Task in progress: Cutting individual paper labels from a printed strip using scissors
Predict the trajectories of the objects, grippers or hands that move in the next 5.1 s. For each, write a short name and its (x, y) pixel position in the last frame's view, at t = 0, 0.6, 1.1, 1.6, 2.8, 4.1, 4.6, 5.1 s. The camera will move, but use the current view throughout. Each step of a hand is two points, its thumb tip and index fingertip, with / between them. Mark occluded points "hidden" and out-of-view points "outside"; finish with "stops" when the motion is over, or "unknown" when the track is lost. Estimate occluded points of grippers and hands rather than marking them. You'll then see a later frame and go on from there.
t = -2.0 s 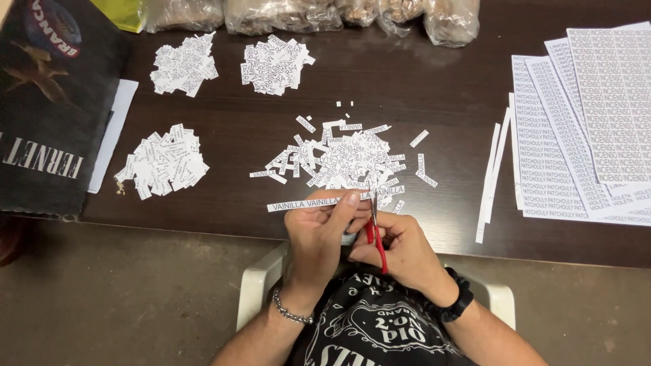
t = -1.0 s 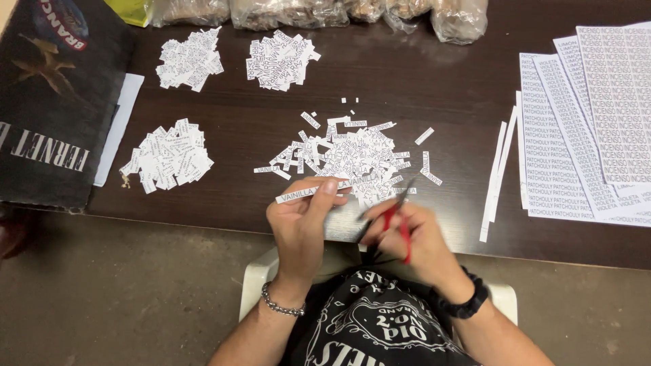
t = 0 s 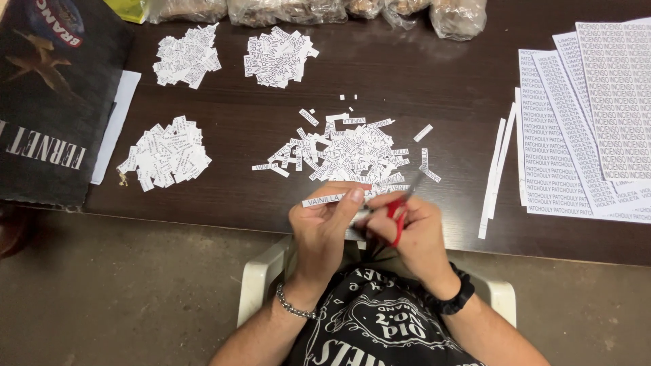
red-handled scissors: (402, 203) (404, 205) (374, 221) (388, 212) (503, 260) (464, 202) (396, 221) (399, 219)
printed paper label strip: (338, 197) (347, 184) (368, 188) (347, 190) hidden hidden hidden hidden
printed paper label strip: (491, 179) (491, 179) (491, 179) (491, 179) (508, 191) (322, 181) (325, 191) (331, 190)
left hand: (361, 191)/(364, 203) (339, 184)/(346, 199) (363, 188)/(364, 197) (355, 187)/(358, 196) (474, 242)/(476, 247) (370, 179)/(371, 199) (366, 186)/(367, 199) (369, 185)/(372, 197)
right hand: (359, 220)/(366, 204) (373, 228)/(368, 205) (345, 245)/(352, 237) (359, 232)/(360, 224) (483, 262)/(488, 232) (413, 213)/(422, 204) (368, 253)/(370, 231) (368, 247)/(372, 232)

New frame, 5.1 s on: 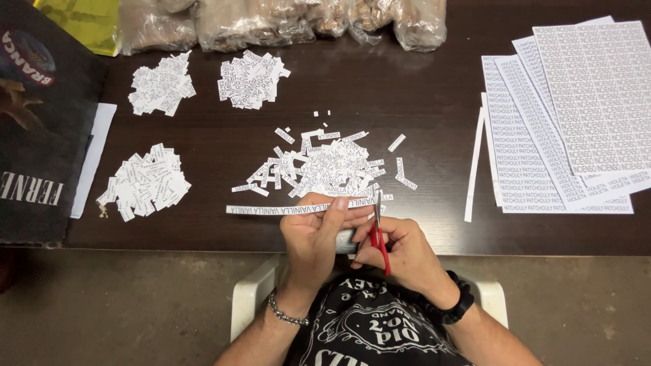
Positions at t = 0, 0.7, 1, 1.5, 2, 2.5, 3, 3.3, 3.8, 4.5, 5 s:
red-handled scissors: (377, 230) (414, 206) (364, 237) (366, 232) (409, 203) (383, 220) (361, 234) (363, 229) (408, 201) (356, 234) (374, 223)
printed paper label strip: (303, 208) (287, 215) (296, 210) (302, 212) (307, 216) (278, 210) (314, 213) (308, 215) (316, 217) (319, 212) (312, 215)
left hand: (342, 199)/(347, 211) (336, 203)/(342, 214) (345, 203)/(350, 212) (354, 203)/(355, 210) (361, 210)/(361, 212) (326, 201)/(332, 215) (350, 212)/(351, 215) (346, 212)/(348, 219) (351, 218)/(354, 222) (346, 214)/(348, 222) (341, 213)/(344, 222)
right hand: (348, 260)/(352, 244) (377, 220)/(382, 205) (338, 274)/(338, 247) (340, 261)/(343, 245) (367, 213)/(378, 194) (356, 253)/(356, 226) (335, 261)/(338, 243) (333, 255)/(337, 249) (365, 209)/(378, 193) (327, 264)/(332, 247) (340, 237)/(344, 226)

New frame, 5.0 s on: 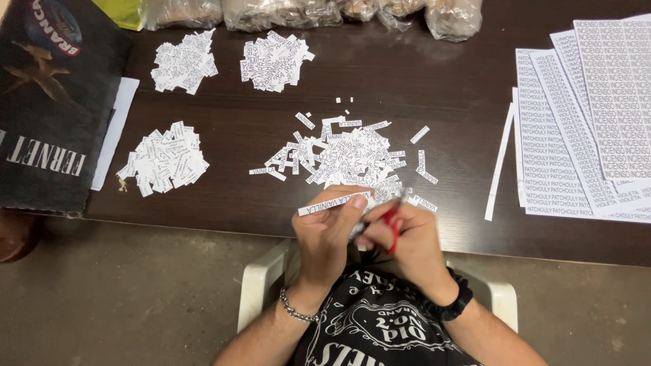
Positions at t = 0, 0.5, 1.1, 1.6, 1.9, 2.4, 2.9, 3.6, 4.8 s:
red-handled scissors: (394, 216) (433, 194) (382, 224) (384, 218) (403, 214) (382, 228) (389, 217) (606, 265) (491, 223)
printed paper label strip: (334, 202) (357, 199) (370, 194) (358, 195) (346, 195) (369, 192) (365, 190) hidden hidden
printed paper label strip: (499, 162) (499, 162) (499, 162) (499, 162) (499, 162) (499, 162) (499, 162) (501, 157) (411, 207)
left hand: (361, 203)/(363, 212) (358, 201)/(364, 206) (363, 193)/(369, 202) (363, 194)/(365, 201) (351, 189)/(343, 192) (366, 191)/(367, 192) (367, 190)/(368, 190) (476, 282)/(506, 220) (414, 234)/(407, 207)
right hand: (358, 227)/(362, 217) (389, 203)/(402, 187) (351, 247)/(354, 230) (356, 242)/(357, 233) (375, 241)/(374, 229) (355, 260)/(364, 246) (362, 240)/(366, 234) (594, 267)/(552, 244) (438, 223)/(457, 209)

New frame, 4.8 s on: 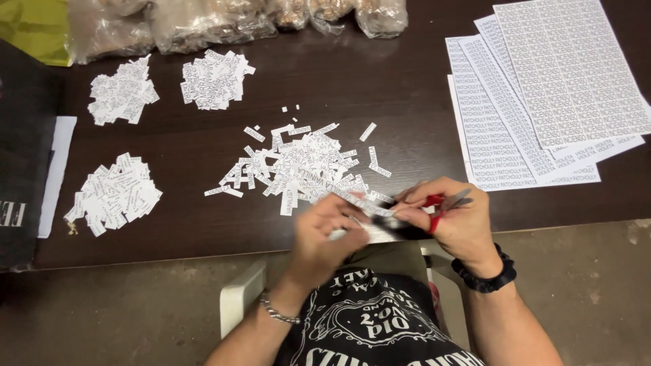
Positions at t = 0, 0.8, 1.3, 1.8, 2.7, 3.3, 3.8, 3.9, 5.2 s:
red-handled scissors: (440, 208) (376, 229) (394, 209) (415, 196) (348, 216) (387, 180) (330, 222) (330, 218) (385, 179)
printed paper label strip: (366, 205) (294, 187) (290, 192) (296, 194) (275, 197) (288, 204) (252, 198) (258, 198) (287, 201)
left hand: (371, 231)/(364, 205) (306, 189)/(316, 195) (302, 193)/(313, 199) (313, 193)/(323, 201) (319, 187)/(327, 207) (321, 194)/(326, 196) (292, 179)/(302, 186) (298, 181)/(307, 186) (305, 196)/(309, 207)
right hand: (393, 216)/(408, 200) (345, 263)/(348, 231) (360, 226)/(363, 220) (366, 204)/(379, 185) (320, 244)/(327, 233) (345, 193)/(357, 175) (306, 260)/(305, 231) (307, 254)/(307, 229) (344, 186)/(355, 175)

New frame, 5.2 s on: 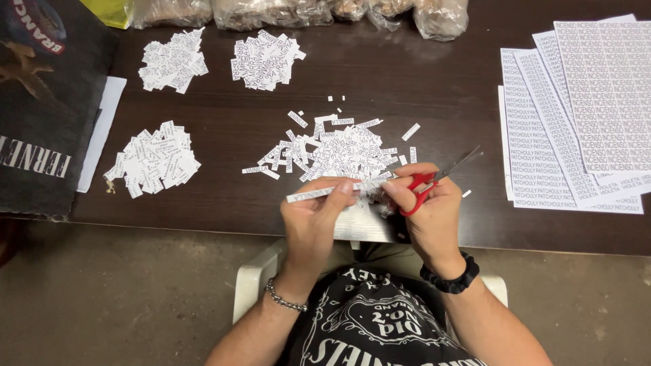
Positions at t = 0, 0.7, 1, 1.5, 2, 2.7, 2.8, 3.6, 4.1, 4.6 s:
red-handled scissors: (429, 182) (364, 218) (366, 217) (389, 201) (431, 181) (368, 215) (370, 213) (380, 208) (370, 220) (370, 218)
printed paper label strip: (336, 189) (331, 190) (331, 191) (325, 192) (354, 187) (362, 181) (362, 182) (345, 189) (353, 185) (363, 188)
left hand: (353, 186)/(353, 199) (359, 181)/(359, 194) (360, 181)/(362, 194) (357, 185)/(358, 196) (351, 187)/(355, 188) (356, 181)/(359, 187) (357, 182)/(360, 187) (350, 185)/(336, 191) (350, 183)/(350, 186) (358, 187)/(360, 188)
right hand: (387, 182)/(397, 174) (340, 242)/(341, 224) (343, 240)/(345, 226) (349, 216)/(353, 202) (388, 185)/(400, 172) (342, 237)/(347, 223) (341, 236)/(347, 227) (351, 233)/(350, 219) (350, 250)/(352, 229) (344, 242)/(350, 231)

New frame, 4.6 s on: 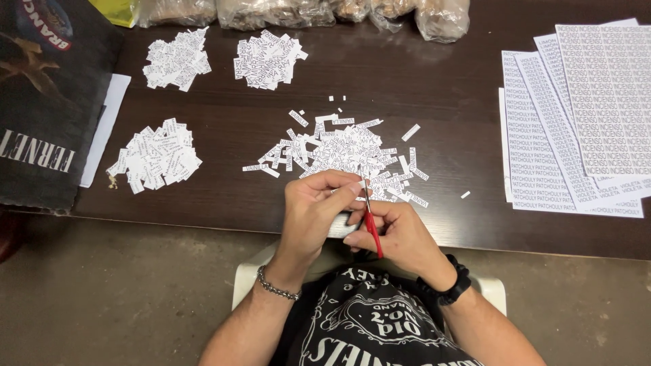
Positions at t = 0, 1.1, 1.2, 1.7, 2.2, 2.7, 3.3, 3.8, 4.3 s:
red-handled scissors: (369, 217) (605, 259) (610, 264) (569, 267) (465, 205) (417, 124) (415, 166) (509, 188) (537, 193)
loose pile of cut vanilla labels: (343, 154) (357, 155) (361, 157) (361, 157) (345, 161) (363, 161) (372, 169) (357, 173) (350, 165)
left hand: (358, 186)/(359, 187) (417, 194)/(418, 171) (433, 219)/(445, 190) (486, 296)/(489, 241) (311, 193)/(262, 126) (371, 202)/(364, 115) (376, 197)/(380, 134) (355, 205)/(327, 137) (416, 204)/(428, 163)
right hand: (343, 240)/(349, 230) (588, 263)/(550, 239) (593, 269)/(556, 242) (531, 262)/(521, 250) (434, 222)/(451, 149) (387, 143)/(394, 97) (405, 178)/(379, 181) (506, 203)/(463, 189) (542, 210)/(492, 183)

